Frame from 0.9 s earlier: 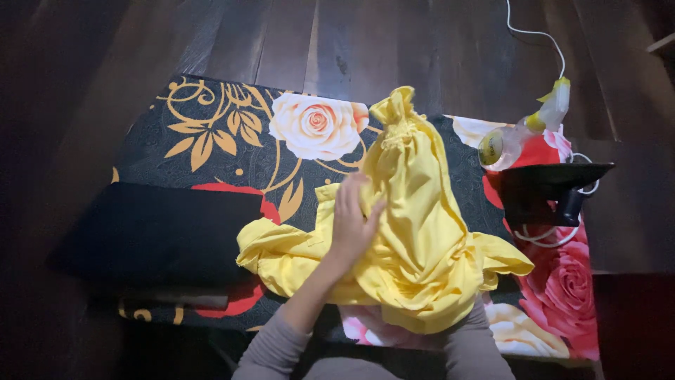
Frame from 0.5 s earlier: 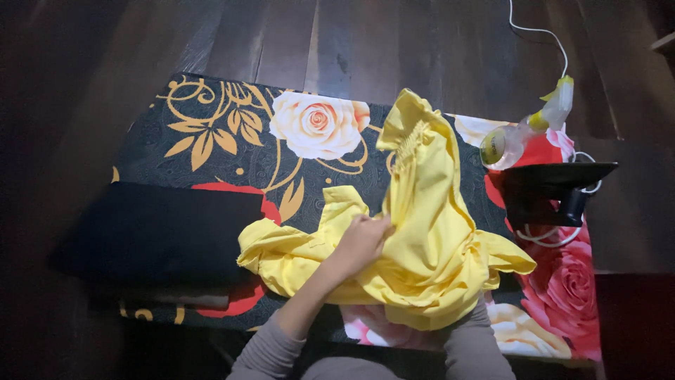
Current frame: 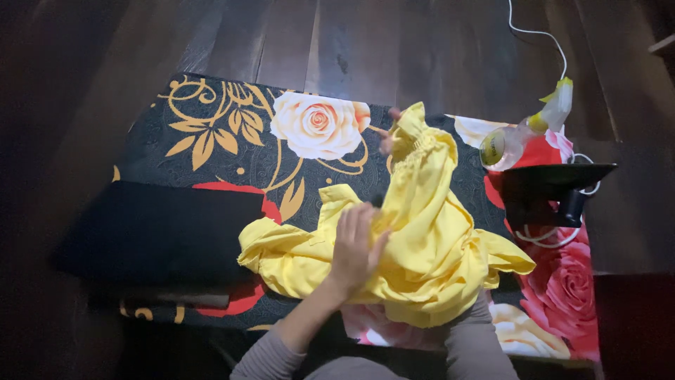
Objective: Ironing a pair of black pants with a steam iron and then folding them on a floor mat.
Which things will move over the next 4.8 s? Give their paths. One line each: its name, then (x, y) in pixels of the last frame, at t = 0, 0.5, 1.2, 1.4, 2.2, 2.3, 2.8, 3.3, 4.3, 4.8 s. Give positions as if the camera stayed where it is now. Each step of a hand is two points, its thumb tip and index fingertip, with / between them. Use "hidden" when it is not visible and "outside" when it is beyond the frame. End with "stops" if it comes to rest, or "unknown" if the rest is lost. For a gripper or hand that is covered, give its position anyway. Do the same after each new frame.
yellow long-sleeved garment: (406, 241) (391, 244) (341, 220) (345, 220) (339, 219) (339, 220) (350, 220) stops
left hand: (390, 234)/(379, 217) (382, 218)/(399, 197) (260, 146)/(268, 137) (259, 155)/(269, 145) (231, 156)/(244, 149) (232, 154)/(242, 145) (342, 177)/(345, 157) (308, 178)/(321, 163) (329, 195)/(333, 183) (329, 195)/(333, 183)
right hand: (413, 287)/(411, 275) (395, 233)/(394, 221) (426, 211)/(424, 204) (467, 198)/(458, 197) (519, 217)/(511, 217) (516, 219)/(503, 221) (448, 229)/(440, 222) (509, 226)/(521, 225) (501, 231)/(519, 227) (465, 236)/(473, 222)

